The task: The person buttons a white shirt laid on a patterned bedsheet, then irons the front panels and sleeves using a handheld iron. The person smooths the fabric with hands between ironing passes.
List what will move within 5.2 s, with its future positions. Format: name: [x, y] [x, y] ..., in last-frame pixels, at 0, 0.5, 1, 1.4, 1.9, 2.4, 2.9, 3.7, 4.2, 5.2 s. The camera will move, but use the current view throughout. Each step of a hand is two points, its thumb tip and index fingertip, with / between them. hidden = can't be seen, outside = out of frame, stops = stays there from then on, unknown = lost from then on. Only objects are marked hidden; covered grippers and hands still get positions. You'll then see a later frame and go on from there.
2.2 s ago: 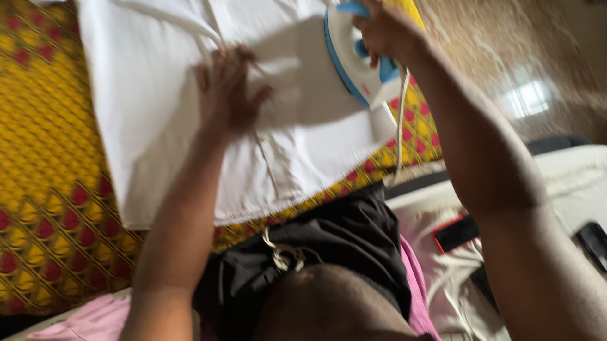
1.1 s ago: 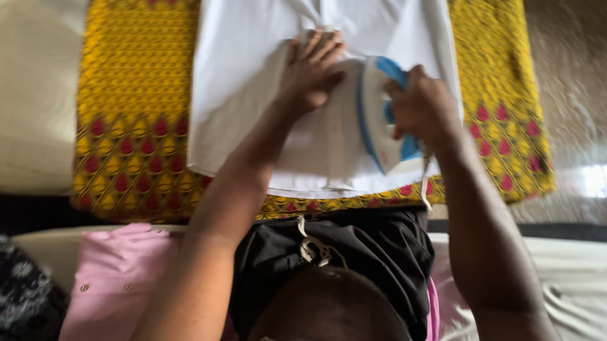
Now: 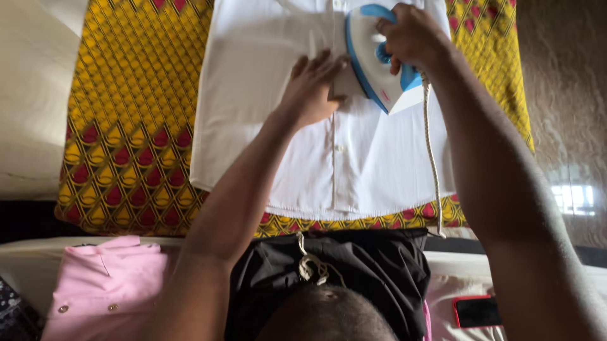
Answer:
blue and white iron: [379, 57] [382, 33] [399, 116] [396, 204] [372, 143] [379, 179] [368, 197] [377, 79] [413, 59] outside
left hand: [346, 100]/[346, 53] [344, 101]/[346, 66] [350, 107]/[353, 71] [349, 108]/[352, 76] [329, 192]/[333, 167] [328, 213]/[318, 206] [330, 223]/[320, 214] [345, 223]/[338, 188] [346, 219]/[340, 187] [337, 197]/[335, 172]
right hand: [378, 22]/[388, 26] [387, 27]/[391, 18] [402, 93]/[414, 101] [396, 188]/[407, 179] [358, 121]/[371, 115] [373, 167]/[388, 159] [366, 199]/[386, 190] [363, 77]/[378, 59] [397, 56]/[415, 43] outside

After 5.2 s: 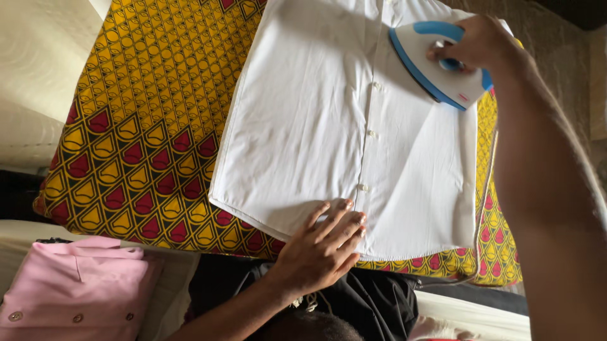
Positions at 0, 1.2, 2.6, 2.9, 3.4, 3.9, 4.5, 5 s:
blue and white iron: [439, 63] [337, 145] [323, 137] [315, 41] [283, 225] [387, 272] [501, 271] [568, 231]
left hand: [359, 259]/[361, 232] [303, 213]/[292, 168] [276, 212]/[261, 176] [272, 211]/[252, 173] [239, 200]/[242, 168] [305, 213]/[298, 177] [346, 220]/[338, 178] [346, 221]/[341, 182]
right hand: [432, 58]/[448, 47] [343, 127]/[341, 87] [327, 118]/[317, 81] outside [280, 225]/[280, 193] [390, 260]/[398, 213] [516, 255]/[529, 231] [602, 226]/[601, 227]

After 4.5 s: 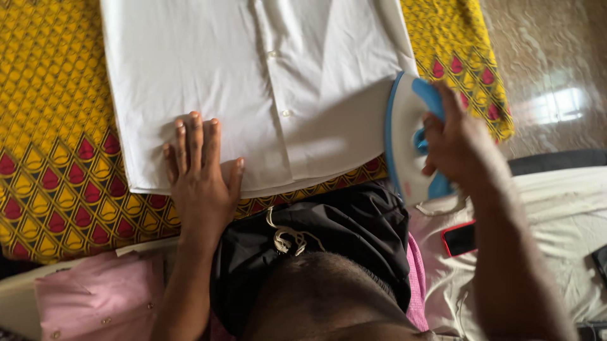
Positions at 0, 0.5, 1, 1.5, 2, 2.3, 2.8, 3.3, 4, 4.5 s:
blue and white iron: [417, 140] [491, 67] [501, 36] [476, 43] [476, 43] [476, 43] [476, 43] [523, 47] [408, 123] [429, 188]
white short-sleeved shirt: [266, 76] [266, 76] [266, 76] [256, 68] [266, 73] [274, 124] [278, 137] stops
left hand: [241, 158]/[213, 120] [242, 159]/[218, 122] [239, 158]/[218, 122] [121, 156]/[86, 152] [115, 156]/[134, 175] [95, 252]/[111, 268] [177, 275]/[170, 271] [190, 243]/[179, 230] [307, 102]/[295, 52] [320, 97]/[306, 47]
right hand: [423, 117]/[435, 86] [523, 43]/[524, 45] [494, 57]/[508, 51] [452, 113]/[469, 109] [436, 106]/[430, 117] [480, 163]/[478, 167] [456, 209]/[456, 197] [510, 62]/[523, 47] [422, 94]/[426, 110] [450, 175]/[449, 176]

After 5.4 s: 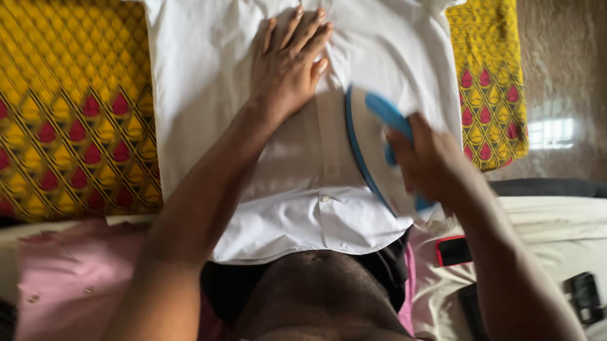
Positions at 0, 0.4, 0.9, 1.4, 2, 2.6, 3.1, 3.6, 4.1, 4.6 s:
blue and white iron: [384, 152] [383, 184] [393, 178] [444, 80] [397, 3] [450, 102] [371, 142] [348, 148] [371, 90] [382, 66]
left hand: [327, 61]/[329, 23] [329, 67]/[323, 24] [346, 71]/[335, 18] [347, 72]/[338, 13] [344, 72]/[333, 10] [350, 72]/[339, 13] [329, 61]/[318, 17] [320, 63]/[306, 18] [288, 54]/outside [299, 58]/[300, 6]
right hand: [392, 130]/[402, 135] [402, 189]/[407, 177] [423, 154]/[424, 159] [453, 50]/[451, 63] outside [465, 67]/[465, 83] [363, 135]/[389, 124] [346, 150]/[372, 134] [356, 76]/[385, 64] [364, 55]/[390, 39]

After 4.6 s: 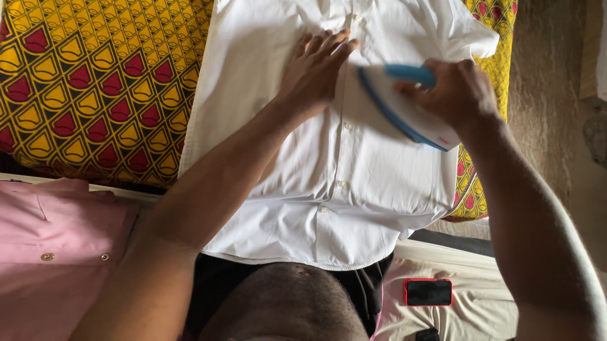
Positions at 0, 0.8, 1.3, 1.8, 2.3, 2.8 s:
blue and white iron: [406, 104] [417, 89] [413, 136] [266, 52] [326, 56] [325, 25]
left hand: [336, 75]/[354, 32] [355, 90]/[339, 26] [229, 91]/[215, 40] [199, 99]/[193, 54] [196, 89]/[188, 47] [192, 87]/[186, 46]
right hand: [397, 90]/[420, 83] [408, 64]/[434, 66] [431, 110]/[419, 72] [265, 5]/outside [313, 22]/outside outside

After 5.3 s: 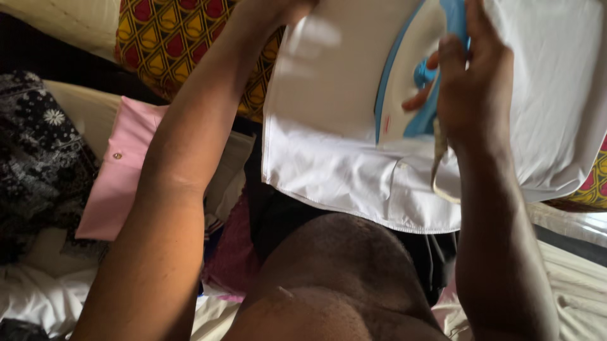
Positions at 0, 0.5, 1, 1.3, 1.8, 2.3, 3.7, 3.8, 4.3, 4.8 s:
blue and white iron: [419, 74] [332, 94] [414, 144] [361, 128] [296, 87] [340, 15] outside outside outside outside
white short-sleeved shirt: [436, 90] [436, 90] [436, 90] [436, 90] [445, 60] [462, 42] [477, 56] [477, 56] [486, 45] [498, 13]
right hand: [450, 40]/outside [310, 123]/[322, 68] [415, 167]/[455, 128] [367, 138]/[391, 86] [294, 63]/[317, 17] outside outside outside outside outside

